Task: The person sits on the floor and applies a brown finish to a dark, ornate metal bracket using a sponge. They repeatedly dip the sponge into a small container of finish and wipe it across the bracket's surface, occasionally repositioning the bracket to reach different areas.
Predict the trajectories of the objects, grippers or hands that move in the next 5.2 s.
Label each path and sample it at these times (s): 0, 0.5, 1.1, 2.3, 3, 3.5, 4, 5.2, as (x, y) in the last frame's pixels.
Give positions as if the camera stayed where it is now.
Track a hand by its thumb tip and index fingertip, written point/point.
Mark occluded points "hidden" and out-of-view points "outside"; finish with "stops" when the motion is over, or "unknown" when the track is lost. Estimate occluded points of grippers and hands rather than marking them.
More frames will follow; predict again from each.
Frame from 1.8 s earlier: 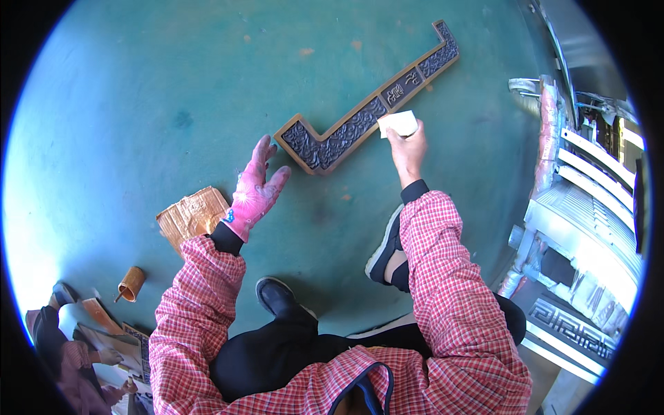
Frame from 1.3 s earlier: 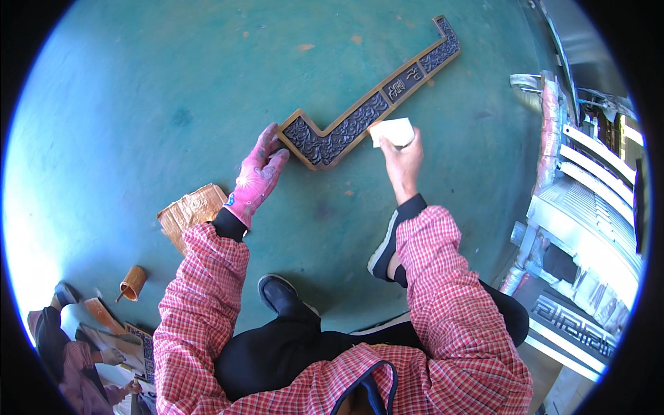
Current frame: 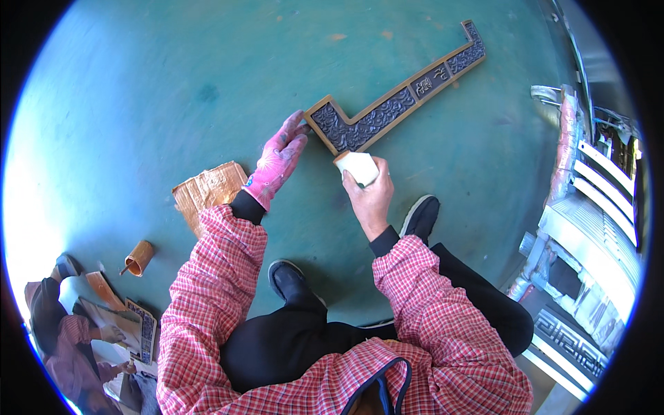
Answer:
white sponge: (357, 167) (370, 166) (376, 168) (381, 167) (389, 161) (265, 187) (240, 187) (226, 64)
dark ornate metal bracket: (431, 81) (431, 81) (431, 81) (431, 81) (405, 79) (337, 74) stops
left hand: (302, 138)/(300, 113) (293, 142)/(291, 121) (313, 164)/(312, 144) (338, 188)/(336, 172) (296, 134)/(302, 123) (174, 189)/(150, 182) (221, 218)/(197, 202) (251, 216)/(231, 187)
right hand: (344, 172)/(363, 161) (360, 171)/(376, 160) (369, 173)/(379, 161) (379, 176)/(383, 155) (382, 171)/(393, 150) (267, 196)/(263, 176) (248, 190)/(233, 179) (230, 72)/(222, 55)

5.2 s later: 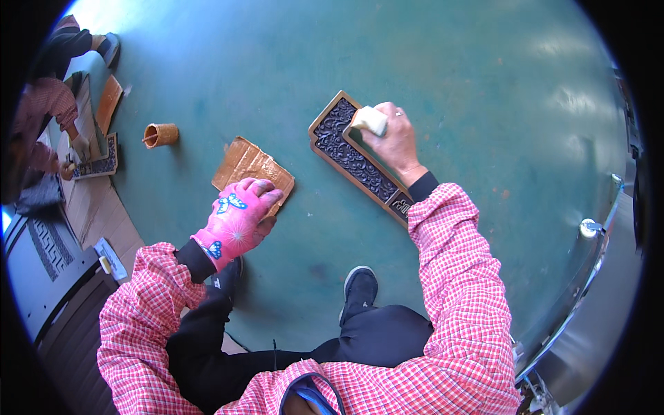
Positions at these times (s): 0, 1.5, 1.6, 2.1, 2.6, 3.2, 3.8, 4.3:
white sponge: (369, 121) (357, 131) (373, 113) (368, 135) (372, 145) (411, 176) (332, 198) (316, 199)
paint-coated cardboard square: (253, 174) (253, 174) (253, 174) (253, 174) (253, 174) (253, 174) (284, 185) (294, 195)
left hand: (268, 223)/(279, 195) (290, 322)/(291, 295) (290, 322)/(291, 295) (292, 320)/(291, 294) (292, 318)/(293, 290) (242, 213)/(218, 215) (268, 200)/(246, 203) (287, 212)/(270, 220)
right hand: (363, 128)/(375, 114) (359, 136)/(363, 121) (368, 121)/(375, 106) (368, 138)/(363, 125) (377, 148)/(369, 136) (410, 183)/(406, 167) (330, 205)/(333, 190) (319, 204)/(316, 193)

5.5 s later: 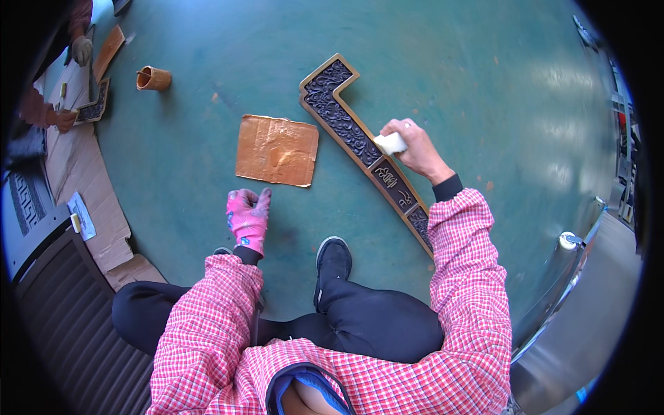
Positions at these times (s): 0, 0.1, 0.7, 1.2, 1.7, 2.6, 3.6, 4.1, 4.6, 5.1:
white sponge: (390, 143) (401, 151) (394, 150) (398, 150) (400, 154) (428, 195) (402, 146) (405, 154) (420, 178) (391, 188)
dark ornate metal bracket: (393, 185) (393, 185) (393, 185) (393, 185) (393, 185) (393, 185) (360, 123) stops
left hand: (268, 193)/(254, 205) (283, 201)/(268, 210) (330, 250)/(314, 251) (338, 260)/(324, 259) (327, 260)/(314, 260) (346, 178)/(342, 174) (353, 152)/(357, 151) (354, 155)/(360, 158) (360, 158)/(365, 162) (247, 147)/(226, 137)
right hand: (390, 147)/(387, 133) (402, 156)/(396, 142) (395, 154)/(388, 139) (401, 155)/(393, 142) (405, 155)/(397, 145) (430, 197)/(426, 185) (403, 151)/(402, 135) (406, 158)/(403, 142) (424, 181)/(419, 168) (388, 193)/(395, 180)

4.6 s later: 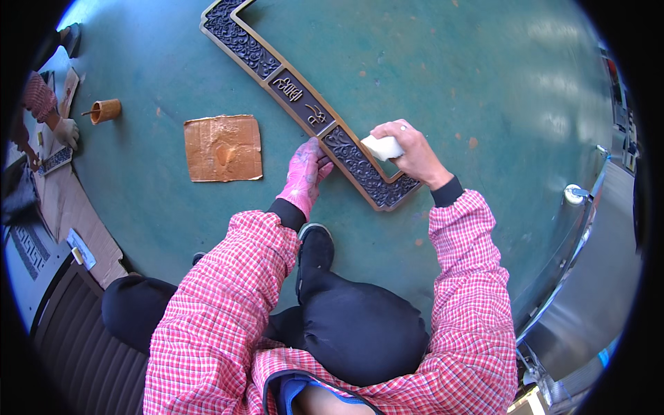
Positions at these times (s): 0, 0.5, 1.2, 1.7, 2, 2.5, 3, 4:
white sponge: (383, 146) (343, 164) (282, 161) (366, 137) (378, 137) (396, 175) (400, 178) (409, 173)
paint-coated cardboard square: (223, 148) (223, 148) (260, 144) stops
left hand: (314, 137)/(322, 140) (199, 151)/(179, 146) (259, 175)/(238, 178) (253, 175)/(235, 177) (296, 198)/(277, 198) (329, 243)/(316, 239) (331, 259)/(321, 248) (331, 256)/(319, 248)
right hand: (389, 149)/(378, 136) (342, 170)/(345, 154) (286, 162)/(284, 150) (364, 145)/(366, 125) (377, 144)/(375, 126) (394, 177)/(392, 165) (401, 179)/(396, 168) (409, 180)/(403, 167)

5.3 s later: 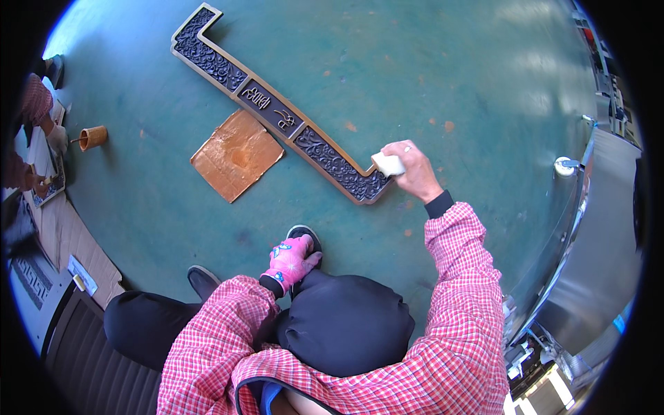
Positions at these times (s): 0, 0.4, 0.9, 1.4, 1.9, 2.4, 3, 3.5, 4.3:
white sponge: (388, 164) (403, 151) (403, 157) (401, 162) (413, 170) (389, 203) (397, 189) (380, 205) (273, 170)
paint-coated cardboard square: (237, 155) (237, 155) (237, 155) (237, 155) (237, 155) (237, 155) (237, 155) (237, 155) (250, 159)
left hand: (319, 256)/(307, 251) (319, 256)/(307, 251) (317, 256)/(306, 251) (316, 258)/(304, 252) (314, 258)/(302, 252) (312, 257)/(299, 251) (306, 182)/(305, 174) (340, 164)/(331, 152) (238, 191)/(215, 162)
right hand: (396, 159)/(394, 147) (406, 154)/(401, 142) (407, 163)/(401, 149) (407, 167)/(402, 153) (412, 174)/(413, 160) (386, 205)/(398, 195) (388, 194)/(404, 187) (370, 210)/(387, 200) (278, 177)/(276, 163)

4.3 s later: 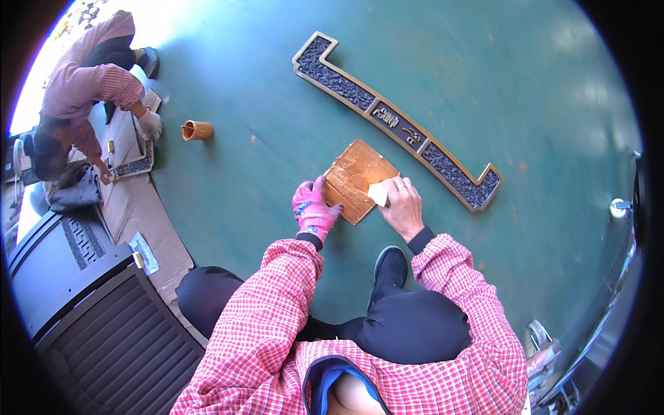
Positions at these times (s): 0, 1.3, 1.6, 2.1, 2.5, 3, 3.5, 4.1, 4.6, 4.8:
white sponge: (379, 193) (517, 219) (507, 196) (505, 202) (486, 226) (508, 198) (513, 174) (505, 180) (505, 176) (501, 174)
left hand: (340, 208)/(322, 178) (347, 119)/(347, 120) (347, 122)/(347, 123) (347, 123)/(348, 124) (356, 133)/(357, 139) (345, 136)/(343, 137) (273, 170)/(272, 168) (251, 191)/(252, 189) (253, 189)/(254, 188) (256, 187)/(257, 185)
right hand: (382, 201)/(383, 187) (508, 219)/(521, 216) (498, 198)/(512, 195) (496, 206)/(511, 201) (482, 231)/(494, 219) (505, 203)/(515, 192) (513, 179)/(513, 165) (506, 181)/(502, 168) stops

